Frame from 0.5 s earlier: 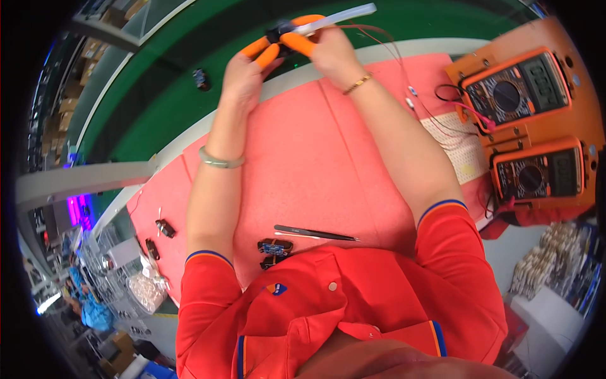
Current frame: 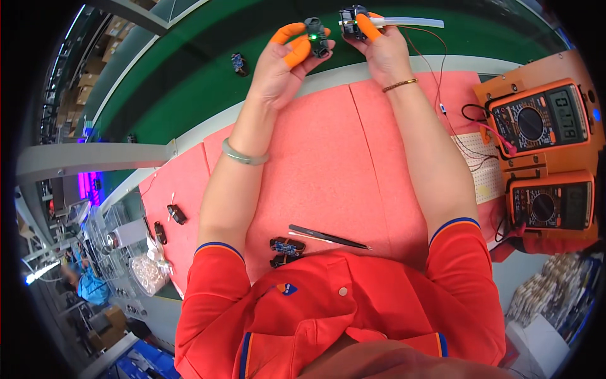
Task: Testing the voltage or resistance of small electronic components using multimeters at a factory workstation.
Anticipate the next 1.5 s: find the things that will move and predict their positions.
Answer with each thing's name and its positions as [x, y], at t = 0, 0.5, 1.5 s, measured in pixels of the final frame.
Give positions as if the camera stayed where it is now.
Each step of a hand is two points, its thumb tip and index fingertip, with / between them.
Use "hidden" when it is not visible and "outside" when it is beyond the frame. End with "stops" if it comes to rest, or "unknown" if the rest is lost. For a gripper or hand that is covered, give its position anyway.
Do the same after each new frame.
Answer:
small black circuit module with green LED: [316, 37] [313, 31] [296, 49]
black wired test fixture with white stick: [353, 23] [350, 20] [325, 28]
left hand: [305, 40]/[307, 26] [302, 30]/[311, 27] [295, 52]/[296, 42]
right hand: [362, 18]/[360, 12] [363, 13]/[359, 9] [327, 31]/[331, 24]

